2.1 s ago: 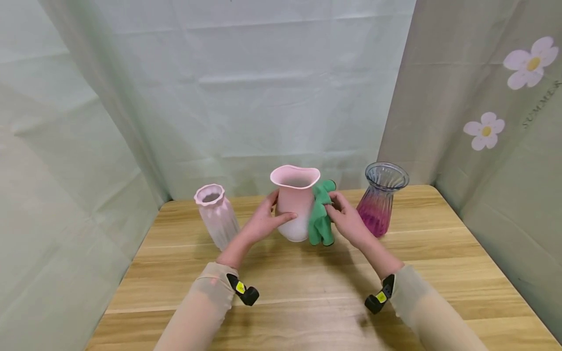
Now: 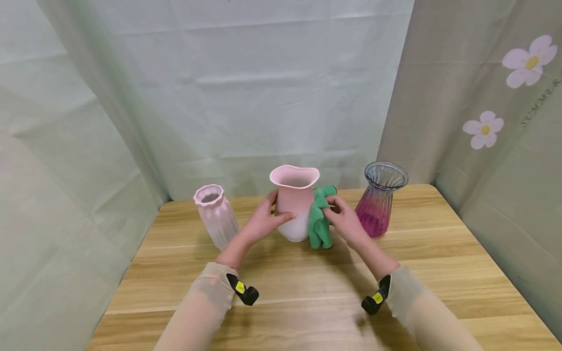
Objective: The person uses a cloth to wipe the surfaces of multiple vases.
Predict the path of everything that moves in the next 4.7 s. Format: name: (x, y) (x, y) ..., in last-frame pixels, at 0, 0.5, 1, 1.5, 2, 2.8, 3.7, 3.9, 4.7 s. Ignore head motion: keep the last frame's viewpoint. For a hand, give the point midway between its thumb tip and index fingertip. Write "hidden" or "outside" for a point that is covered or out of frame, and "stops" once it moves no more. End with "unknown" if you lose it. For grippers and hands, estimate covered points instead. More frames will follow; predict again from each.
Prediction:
green cleaning cloth: (320, 218) (317, 200) (315, 202) (319, 212) (321, 228) (321, 227) (323, 207) (328, 201) (340, 207)
right hand: (312, 206) (308, 186) (306, 186) (312, 200) (316, 218) (316, 220) (318, 196) (325, 194) (341, 202)

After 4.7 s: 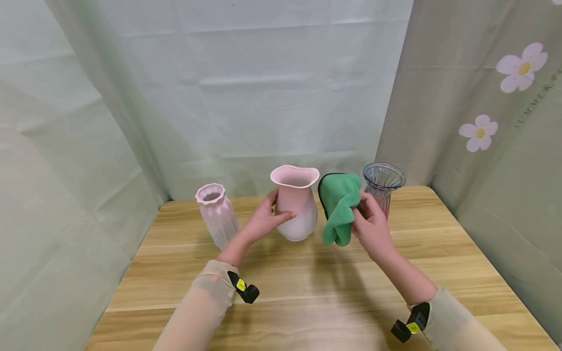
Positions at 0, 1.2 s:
green cleaning cloth: (339, 206) (388, 240)
left hand: (282, 200) (277, 212)
right hand: (340, 201) (396, 234)

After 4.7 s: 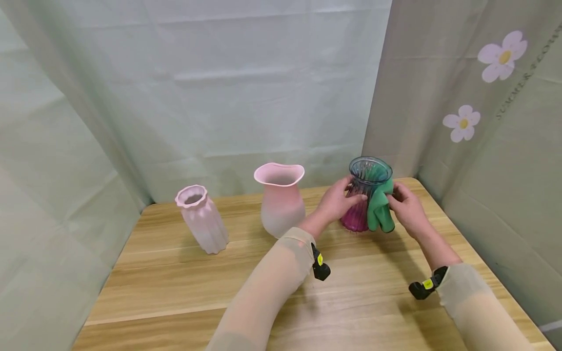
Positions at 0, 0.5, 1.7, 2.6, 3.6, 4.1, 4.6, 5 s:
green cleaning cloth: (380, 204) (381, 214) (383, 196) (381, 216) (386, 194) (384, 195) (382, 196) (382, 191)
right hand: (375, 191) (374, 206) (377, 185) (375, 206) (381, 181) (380, 183) (378, 184) (377, 177)

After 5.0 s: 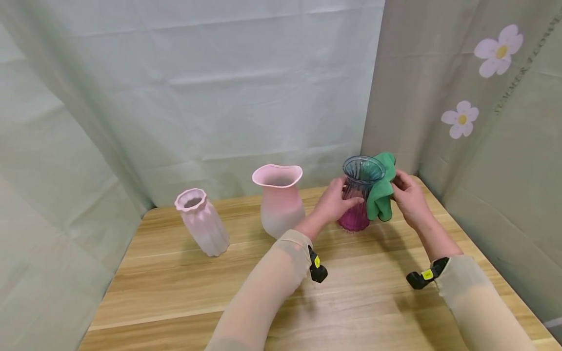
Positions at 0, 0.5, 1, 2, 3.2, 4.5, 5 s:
green cleaning cloth: (381, 190) (379, 200) (379, 212) (384, 184) (378, 213) (389, 185) (403, 187)
right hand: (376, 175) (370, 188) (371, 204) (381, 174) (370, 205) (387, 177) (404, 181)

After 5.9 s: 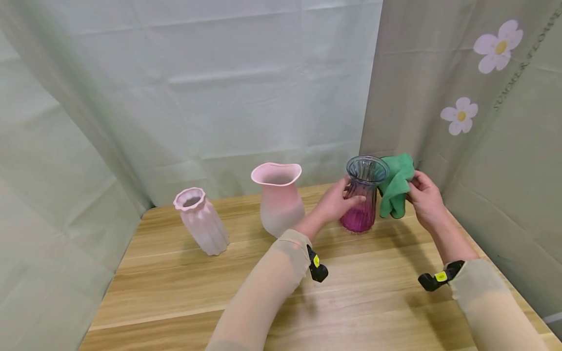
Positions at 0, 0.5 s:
right hand: (393, 177) (378, 176)

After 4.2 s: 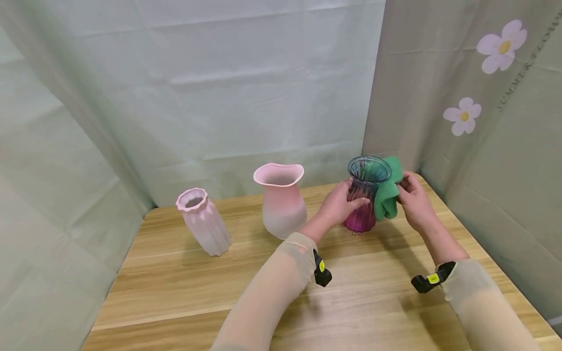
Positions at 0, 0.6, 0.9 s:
green cleaning cloth: (387, 190) (401, 183) (409, 186)
right hand: (383, 179) (399, 176) (411, 180)

